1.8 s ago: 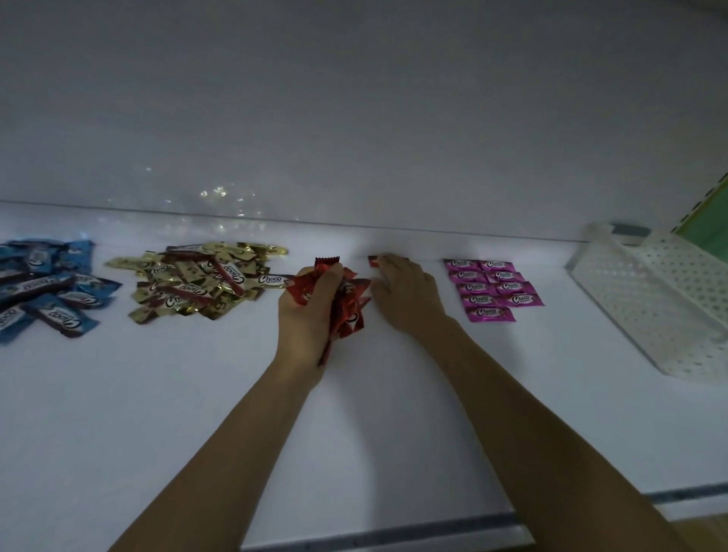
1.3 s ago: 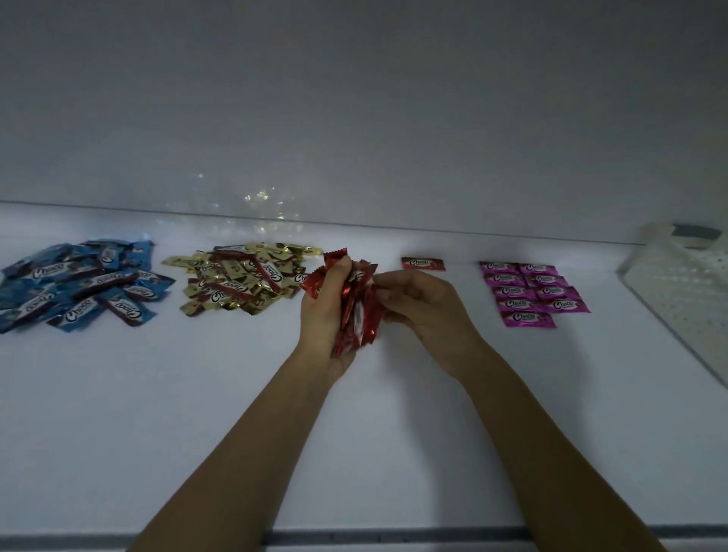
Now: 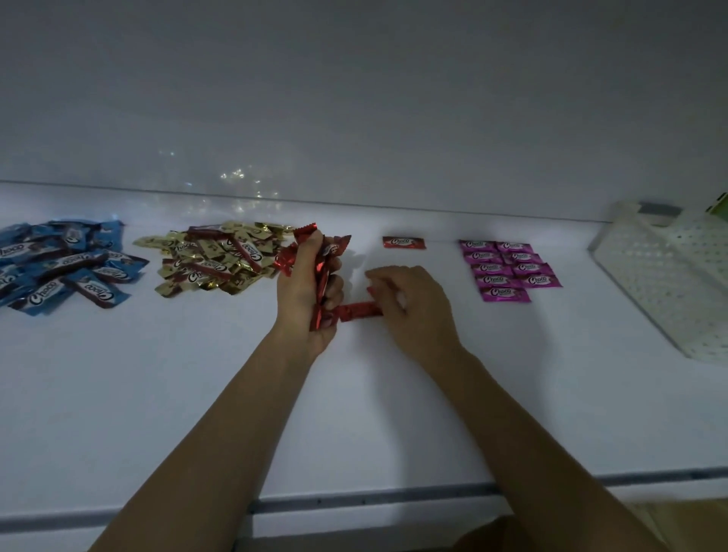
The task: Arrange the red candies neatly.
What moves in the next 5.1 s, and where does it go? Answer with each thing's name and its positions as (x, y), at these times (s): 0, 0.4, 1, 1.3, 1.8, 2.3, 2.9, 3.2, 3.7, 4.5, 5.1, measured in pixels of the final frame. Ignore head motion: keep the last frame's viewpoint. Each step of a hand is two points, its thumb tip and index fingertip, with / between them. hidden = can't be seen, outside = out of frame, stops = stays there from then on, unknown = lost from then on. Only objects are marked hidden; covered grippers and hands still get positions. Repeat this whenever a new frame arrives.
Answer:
bunch of red candies: (316, 264) (321, 261) (324, 261) (325, 260) (326, 262) (323, 261) (333, 266) (333, 265) (333, 267) (333, 264) (307, 262)
red Choco candy: (377, 289) (393, 276) (402, 258) (409, 267) (403, 250) stops
red Choco candy: (359, 311) (359, 311) (359, 311) (359, 311) (359, 311) (370, 310) (396, 255) (414, 277) (408, 276) (402, 261) (408, 258)
left hand: (321, 232)/(333, 249) (326, 233)/(341, 247) (330, 231)/(343, 245) (332, 232)/(345, 245) (331, 232)/(343, 247) (327, 231)/(341, 245) (338, 237)/(354, 250) (338, 238)/(354, 251) (340, 237)/(354, 253) (341, 236)/(349, 252) (303, 227)/(326, 247)
right hand: (376, 281)/(365, 275) (401, 281)/(391, 265) (420, 252)/(414, 267) (436, 257)/(426, 243) (418, 269)/(402, 259) (361, 325)/(357, 297) (406, 245)/(404, 256) (411, 262)/(419, 260) (422, 268)/(418, 265) (380, 267)/(391, 247) (307, 308)/(323, 292)

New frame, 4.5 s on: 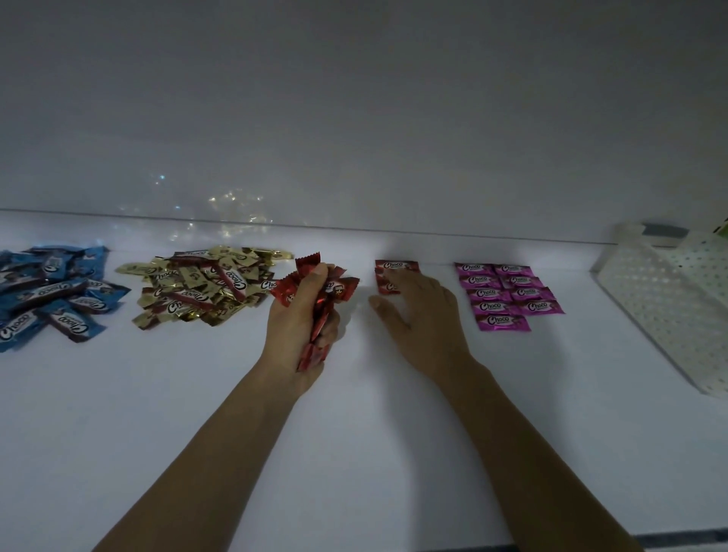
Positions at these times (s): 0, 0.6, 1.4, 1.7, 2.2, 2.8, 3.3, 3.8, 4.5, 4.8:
bunch of red candies: (317, 296) (291, 293) (315, 286) (322, 287) (316, 289) (320, 290) (329, 293) (327, 289) (323, 290) (318, 288)
red Choco candy: hidden (300, 338) (388, 287) (405, 269) (358, 281) (359, 282) (409, 307) (396, 307) (399, 303) (400, 301)
left hand: (326, 266)/(334, 283) (287, 256)/(311, 277) (324, 260)/(328, 272) (329, 261)/(336, 272) (328, 264)/(342, 270) (349, 287)/(347, 274) (355, 287)/(349, 278) (351, 283)/(348, 275) (344, 278)/(346, 275) (343, 274)/(351, 275)
right hand: (369, 296)/(382, 273) (287, 344)/(307, 324) (395, 275)/(380, 260) (404, 268)/(402, 252) (357, 297)/(343, 273) (369, 274)/(368, 273) (412, 290)/(423, 292) (398, 309)/(394, 298) (375, 286)/(377, 305) (365, 298)/(362, 304)

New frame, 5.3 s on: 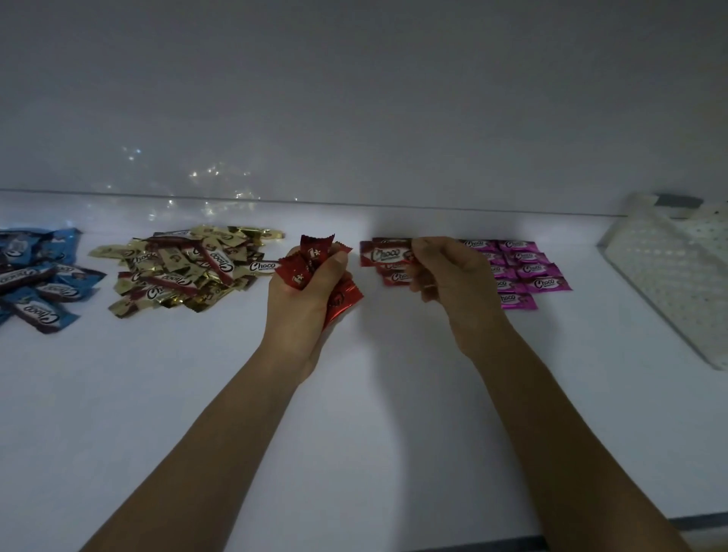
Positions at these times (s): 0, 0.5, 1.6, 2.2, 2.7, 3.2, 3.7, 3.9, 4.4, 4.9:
bunch of red candies: (316, 270) (320, 273) (312, 267) (281, 265) (299, 267) (301, 271) (276, 262) (285, 263) (290, 265) (286, 260)
red Choco candy: (388, 253) (409, 293) (421, 291) stops
red Choco candy: hidden hidden (346, 299) (365, 269) (352, 260) (346, 290) (344, 291) (344, 278) (341, 261) (338, 242)
left hand: (343, 255)/(347, 250) (347, 259)/(347, 253) (339, 259)/(337, 264) (305, 254)/(295, 250) (332, 256)/(322, 257) (340, 268)/(347, 272) (305, 250)/(307, 257) (312, 252)/(312, 259) (313, 252)/(311, 256) (305, 238)/(323, 239)
right hand: (416, 248)/(407, 251) (427, 278)/(438, 279) (334, 304)/(349, 310) (380, 256)/(379, 254) (370, 275)/(366, 276) (358, 284)/(347, 266) (360, 297)/(355, 286) (323, 298)/(327, 298) (328, 257)/(329, 241) (320, 266)/(311, 268)

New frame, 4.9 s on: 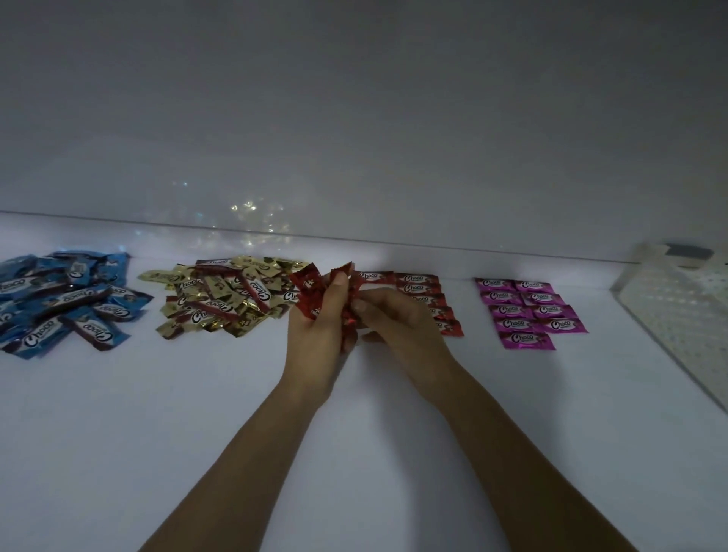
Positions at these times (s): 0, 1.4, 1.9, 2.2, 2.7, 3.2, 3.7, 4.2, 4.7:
bunch of red candies: (324, 294) (294, 293) (305, 292) (308, 292) (314, 292) (334, 302) (307, 296) (328, 300) (284, 297)
red Choco candy: (351, 310) (367, 327) (368, 297) (371, 291) (366, 288) (369, 289) (372, 289) stops
red Choco candy: hidden hidden hidden hidden hidden (379, 281) (374, 286) (401, 304) (370, 343)
left hand: (343, 274)/(359, 276) (319, 270)/(331, 277) (332, 269)/(341, 277) (335, 269)/(346, 274) (345, 276)/(352, 287) (364, 288)/(376, 297) (339, 281)/(353, 289) (349, 278)/(367, 303) (305, 276)/(319, 300)
right hand: (355, 300)/(345, 301) (375, 324)/(372, 316) (352, 325)/(352, 310) (345, 323)/(349, 297) (369, 293)/(358, 281) (393, 267)/(377, 269) (373, 293)/(383, 277) (407, 276)/(400, 267) (362, 352)/(360, 341)

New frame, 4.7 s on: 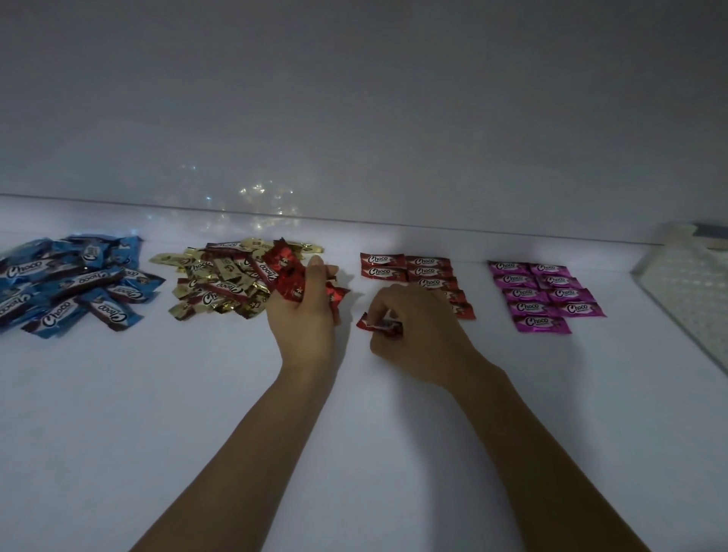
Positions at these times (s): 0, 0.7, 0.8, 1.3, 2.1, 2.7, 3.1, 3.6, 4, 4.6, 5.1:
bunch of red candies: (293, 278) (308, 274) (309, 275) (325, 279) (341, 291) (329, 287) (332, 289) (335, 289) (329, 286) (338, 288) (359, 297)
red Choco candy: (380, 326) (369, 292) (368, 291) (383, 284) (390, 284) stops
red Choco candy: hidden hidden hidden hidden (395, 268) (387, 267) (382, 286) (393, 309) (393, 312) (395, 304) (396, 297)
left hand: (314, 257)/(328, 281) (331, 260)/(334, 284) (330, 260)/(335, 283) (349, 265)/(360, 280) (362, 259)/(386, 284) (354, 269)/(364, 281) (351, 272)/(362, 286) (356, 270)/(361, 285) (350, 264)/(353, 283) (356, 269)/(363, 288) (379, 281)/(381, 295)
right hand: (372, 334)/(370, 323) (357, 322)/(354, 309) (358, 317)/(355, 310) (368, 311)/(366, 303) (408, 255)/(404, 262) (412, 271)/(410, 276) (383, 299)/(380, 281) (375, 306)/(375, 284) (375, 317)/(386, 312) (376, 316)/(378, 310) (455, 279)/(456, 256)

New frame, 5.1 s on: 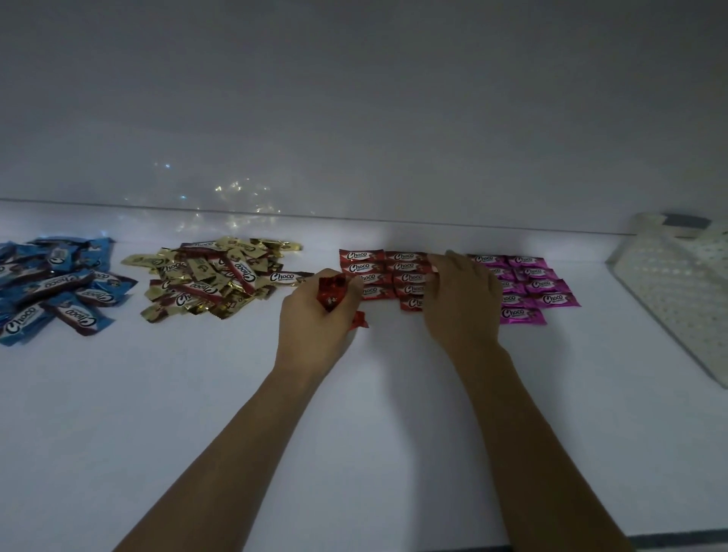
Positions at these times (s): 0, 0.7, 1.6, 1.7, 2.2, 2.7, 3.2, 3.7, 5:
bunch of red candies: (334, 294) (317, 286) (319, 292) (317, 291) (302, 290) (330, 297) (336, 301) (339, 301) (343, 311)
red Choco candy: hidden hidden (376, 297) (376, 302) (363, 291) (367, 300) (365, 320) (375, 306) hidden
left hand: (354, 277)/(356, 291) (339, 265)/(348, 285) (356, 280)/(365, 295) (355, 287)/(359, 293) (330, 275)/(325, 260) (348, 290)/(348, 286) (351, 303)/(343, 313) (351, 294)/(343, 319) (388, 301)/(389, 299)
right hand: (432, 273)/(433, 251) (404, 273)/(394, 267) (393, 282)/(390, 287) (388, 291)/(388, 280) (391, 304)/(392, 306) (389, 284)/(399, 278) (372, 331)/(365, 326) (367, 334)/(357, 323) (417, 279)/(407, 277)

